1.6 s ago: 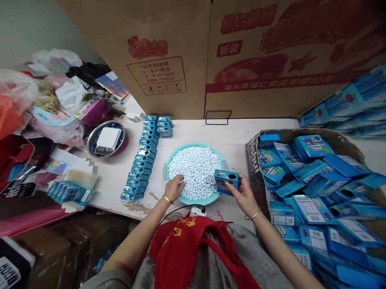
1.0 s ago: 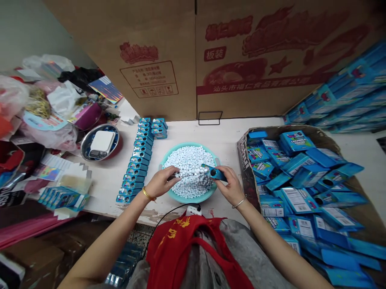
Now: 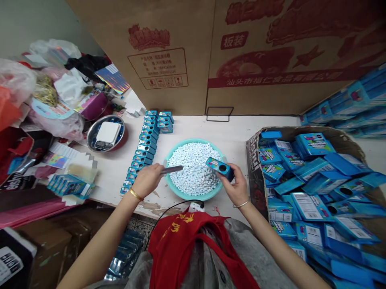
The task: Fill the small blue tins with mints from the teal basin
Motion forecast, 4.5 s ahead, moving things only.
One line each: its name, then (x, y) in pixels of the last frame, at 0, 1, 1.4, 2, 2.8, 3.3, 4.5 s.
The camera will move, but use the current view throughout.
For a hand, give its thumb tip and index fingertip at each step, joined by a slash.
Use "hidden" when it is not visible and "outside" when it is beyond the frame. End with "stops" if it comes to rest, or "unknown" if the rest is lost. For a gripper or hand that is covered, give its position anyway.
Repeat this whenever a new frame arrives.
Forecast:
narrow metal scoop: (172, 169) (193, 170) (201, 168) (185, 173) (203, 169) (179, 172) (206, 172)
small blue mint tin: (220, 169) (212, 169) (207, 170) (224, 168) (208, 169) (227, 168) (206, 171)
left hand: (165, 173)/(166, 173) (184, 174)/(186, 170) (187, 168)/(188, 173) (187, 176)/(188, 172) (190, 170)/(189, 172) (173, 176)/(175, 174) (191, 171)/(191, 175)
right hand: (220, 175)/(224, 165) (217, 176)/(215, 166) (213, 176)/(209, 165) (222, 173)/(226, 164) (215, 177)/(212, 166) (226, 173)/(231, 165) (214, 179)/(213, 169)

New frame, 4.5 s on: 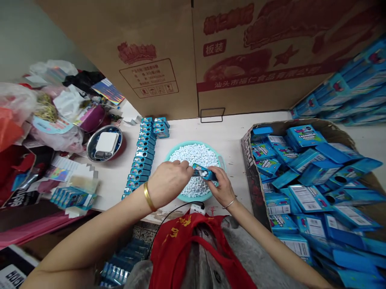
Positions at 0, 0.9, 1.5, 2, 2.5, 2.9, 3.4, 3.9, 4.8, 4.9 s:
narrow metal scoop: (198, 173) (165, 126) (161, 125) (170, 184) (181, 187) (185, 181) (187, 174) (198, 171) (186, 175) (188, 174)
small blue mint tin: (204, 173) (166, 135) (161, 136) stops
small blue mint tin: (262, 150) (262, 150) (260, 145) (262, 145) (219, 175) (212, 176) (209, 175) (203, 175) (214, 174) (212, 175)
left hand: (184, 173)/(185, 176) (165, 133)/(162, 129) (160, 132)/(158, 128) (165, 189)/(167, 185) (182, 189)/(183, 185) (188, 181)/(187, 177) (183, 178)/(184, 173) (186, 175)/(187, 177) (185, 179)/(184, 174) (183, 179)/(183, 174)
right hand: (210, 179)/(207, 169) (240, 141)/(242, 133) (257, 154)/(251, 140) (259, 155)/(271, 134) (213, 175)/(217, 166) (203, 182)/(212, 165) (208, 181)/(213, 164) (203, 181)/(206, 165) (206, 182)/(216, 163) (208, 182)/(215, 164)

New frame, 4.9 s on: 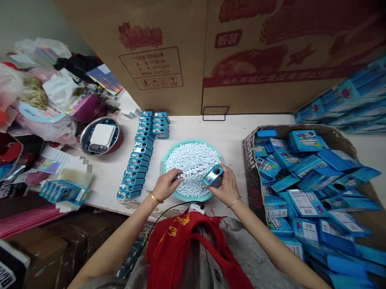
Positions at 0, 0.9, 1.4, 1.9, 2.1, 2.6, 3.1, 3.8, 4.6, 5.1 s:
narrow metal scoop: (189, 174) (177, 178) (183, 177) (194, 174) (202, 174) (181, 174) (186, 173) (198, 174) (178, 131) (160, 135)
small blue mint tin: (213, 176) (212, 173) (211, 175) (205, 177) (204, 177) (207, 170) (210, 176) (200, 177) (173, 136) (158, 135)
small blue mint tin: (268, 167) (268, 167) (268, 167) (268, 167) (268, 167) (268, 167) (268, 167) (268, 167) (272, 156) (263, 162)
left hand: (183, 179)/(183, 174) (172, 183)/(171, 181) (185, 179)/(184, 174) (185, 179)/(184, 177) (189, 179)/(189, 180) (179, 178)/(179, 176) (184, 177)/(183, 173) (183, 177)/(184, 180) (169, 140)/(169, 133) (157, 140)/(155, 133)
right hand: (208, 183)/(217, 165) (204, 181)/(216, 162) (203, 183)/(215, 164) (203, 183)/(208, 166) (202, 183)/(208, 167) (199, 180)/(210, 160) (202, 184)/(212, 165) (198, 183)/(204, 166) (257, 155)/(263, 152) (255, 168)/(264, 162)

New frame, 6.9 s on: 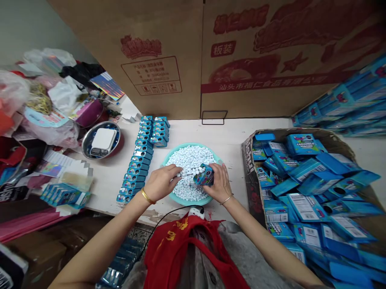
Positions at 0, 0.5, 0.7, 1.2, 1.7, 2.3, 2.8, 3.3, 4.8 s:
narrow metal scoop: (188, 172) (184, 167) (173, 179) (182, 178) (189, 174) (173, 180) (182, 177) (190, 175) (184, 176)
left hand: (180, 178)/(182, 172) (173, 175)/(174, 174) (168, 184)/(169, 181) (181, 182)/(181, 177) (180, 179)/(181, 176) (168, 185)/(168, 183) (183, 181)/(182, 176) (182, 179)/(182, 176) (179, 182)/(179, 176)
right hand: (203, 182)/(208, 165) (201, 183)/(209, 165) (199, 183)/(210, 162) (202, 184)/(216, 166) (203, 184)/(207, 167) (202, 182)/(211, 165) (203, 183)/(216, 166) (203, 183)/(209, 167) (205, 183)/(213, 167)

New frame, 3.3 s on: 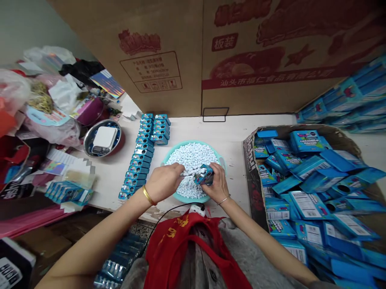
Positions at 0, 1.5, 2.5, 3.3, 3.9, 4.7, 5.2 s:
narrow metal scoop: (191, 173) (185, 174) (197, 164) (165, 135) (209, 181) (175, 196) (189, 180)
small blue mint tin: (204, 175) (207, 175) (189, 170) (160, 136) (158, 144) stops
small blue mint tin: (366, 177) (366, 177) hidden (355, 162) (226, 219) (211, 177) (213, 174)
left hand: (182, 177)/(182, 174) (179, 180)/(180, 174) (188, 173)/(185, 167) (162, 142)/(162, 138) (218, 209)/(211, 192) (171, 203)/(172, 200) (188, 181)/(187, 179)
right hand: (204, 181)/(209, 165) (206, 181)/(213, 165) (183, 180)/(197, 161) (334, 158)/(361, 158) (232, 217)/(225, 197) (214, 163)/(209, 162) (218, 163)/(211, 162)

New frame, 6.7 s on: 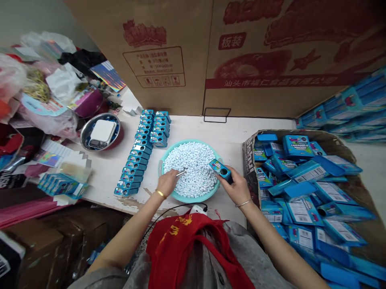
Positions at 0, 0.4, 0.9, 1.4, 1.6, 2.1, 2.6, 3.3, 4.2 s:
narrow metal scoop: (180, 173) (186, 172) (200, 175) (175, 175) (187, 173) (188, 174) (200, 174) (189, 171) (204, 175)
small blue mint tin: (221, 170) (222, 173) (206, 174) (219, 173) (223, 171) (215, 173) (204, 174) (222, 171) (206, 174)
left hand: (179, 177)/(179, 175) (185, 176)/(184, 172) (190, 178)/(188, 176) (169, 180)/(169, 178) (186, 178)/(187, 175) (184, 179)/(184, 174) (189, 174)/(189, 177) (188, 175)/(190, 171) (189, 173)/(188, 175)
right hand: (217, 177)/(220, 167) (218, 179)/(221, 169) (210, 181)/(207, 169) (216, 179)/(219, 168) (220, 177)/(224, 167) (215, 180)/(216, 168) (209, 181)/(205, 168) (218, 176)/(222, 167) (205, 180)/(205, 168)

